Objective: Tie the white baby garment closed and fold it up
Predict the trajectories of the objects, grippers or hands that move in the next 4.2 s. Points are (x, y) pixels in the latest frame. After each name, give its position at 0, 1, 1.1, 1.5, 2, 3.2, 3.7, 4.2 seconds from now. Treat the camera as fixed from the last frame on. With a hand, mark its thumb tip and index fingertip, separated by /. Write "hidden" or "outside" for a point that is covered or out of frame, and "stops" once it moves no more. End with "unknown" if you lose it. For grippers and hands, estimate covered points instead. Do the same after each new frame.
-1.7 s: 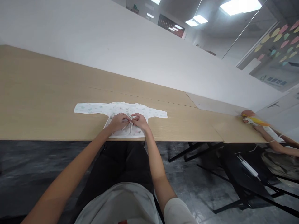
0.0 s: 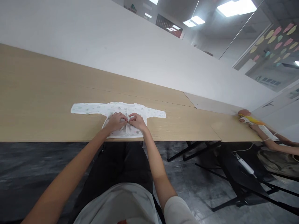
white patterned baby shirt: (125, 117) (125, 117) (125, 118) (126, 119) (125, 119) (131, 117) (128, 116) (127, 115)
left hand: (126, 121)/(126, 122) (127, 118)/(128, 119) (127, 117)/(128, 119) (128, 116)/(130, 113) (113, 106)/(113, 104) (101, 118)/(98, 118) (84, 120)/(90, 115) (77, 114)/(76, 111)
right hand: (129, 123)/(129, 118) (128, 123)/(128, 123) (126, 126)/(127, 127) (123, 142)/(123, 134) (140, 112)/(140, 110) (161, 118)/(160, 120) (170, 121)/(168, 120) (172, 119)/(169, 120)

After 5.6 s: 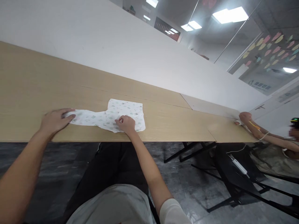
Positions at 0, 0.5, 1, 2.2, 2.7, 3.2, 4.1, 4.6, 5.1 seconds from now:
left hand: (75, 115)/(73, 111) (93, 101)/(86, 93) (109, 123)/(110, 119) (104, 125)/(110, 123) (107, 123)/(110, 123) (113, 108)/(110, 105) (113, 112)/(110, 106) (109, 110)/(111, 107) (110, 112)/(113, 106)
right hand: (115, 120)/(118, 122) (120, 114)/(121, 121) (128, 116)/(130, 110) (145, 124)/(141, 125) (149, 124)/(144, 125) (144, 112)/(143, 112) (145, 117)/(144, 115) (148, 116)/(147, 116) (148, 111)/(147, 111)

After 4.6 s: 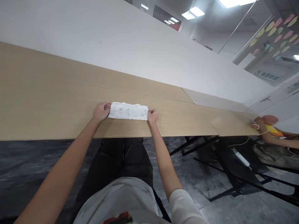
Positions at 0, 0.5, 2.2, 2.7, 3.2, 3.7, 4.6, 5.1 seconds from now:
white patterned baby shirt: (129, 111) (130, 111) (131, 92) (127, 120) (126, 120) (128, 117) stops
left hand: (110, 107)/(112, 104) (112, 109)/(114, 102) (105, 61)/(101, 63) (106, 106)/(99, 104) (101, 99)/(101, 99) (129, 106)/(130, 106) stops
right hand: (150, 112)/(149, 112) (149, 107)/(149, 107) (161, 74)/(161, 78) (150, 110)/(153, 109) (157, 106)/(153, 104) (132, 106)/(129, 105) (132, 107)/(129, 107) (133, 106)/(131, 103)

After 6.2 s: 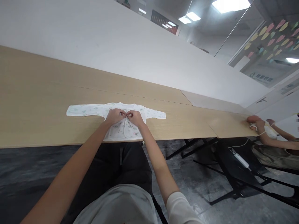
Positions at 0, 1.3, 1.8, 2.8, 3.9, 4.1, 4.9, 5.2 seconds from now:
left hand: (126, 115)/(126, 115) (128, 117)/(125, 121) (127, 123)/(125, 125) (127, 122)/(124, 124) (125, 110)/(129, 110) stops

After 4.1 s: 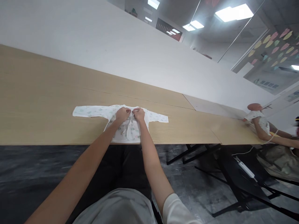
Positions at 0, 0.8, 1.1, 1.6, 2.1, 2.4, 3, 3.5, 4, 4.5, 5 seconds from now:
left hand: (129, 112)/(130, 111) (129, 112)/(131, 111) (129, 112)/(131, 111) (130, 112)/(131, 111) (130, 111)/(131, 110) (128, 112)/(131, 110) (126, 113)/(127, 114) (128, 117)/(130, 118) (130, 117)/(130, 118) (131, 117)/(131, 117) (129, 118)/(129, 119)
right hand: (133, 112)/(133, 111) (134, 112)/(131, 110) (133, 113)/(132, 109) (133, 113)/(131, 109) (133, 114)/(132, 110) (132, 113)/(133, 110) (133, 113)/(130, 113) (130, 118)/(130, 119) (133, 118)/(131, 115) (132, 118)/(130, 115) (132, 118)/(133, 115)

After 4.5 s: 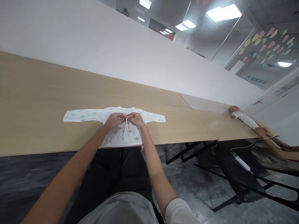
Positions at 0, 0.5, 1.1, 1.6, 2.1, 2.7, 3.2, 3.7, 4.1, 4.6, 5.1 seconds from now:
left hand: (127, 119)/(127, 119) (125, 120)/(125, 121) (125, 119)/(126, 119) (124, 127)/(126, 129) (127, 128)/(126, 129) (127, 127)/(127, 128) (128, 127)/(127, 127) (126, 128)/(126, 129) (125, 129)/(125, 129) (126, 125)/(127, 121) (127, 124)/(129, 119)
right hand: (129, 120)/(126, 117) (129, 120)/(129, 116) (126, 120)/(128, 119) (126, 128)/(126, 127) (130, 128)/(128, 125) (130, 127)/(128, 124) (129, 128)/(127, 124) (129, 129)/(128, 124) (129, 129)/(130, 125) (127, 127)/(128, 127) (124, 139)/(123, 134)

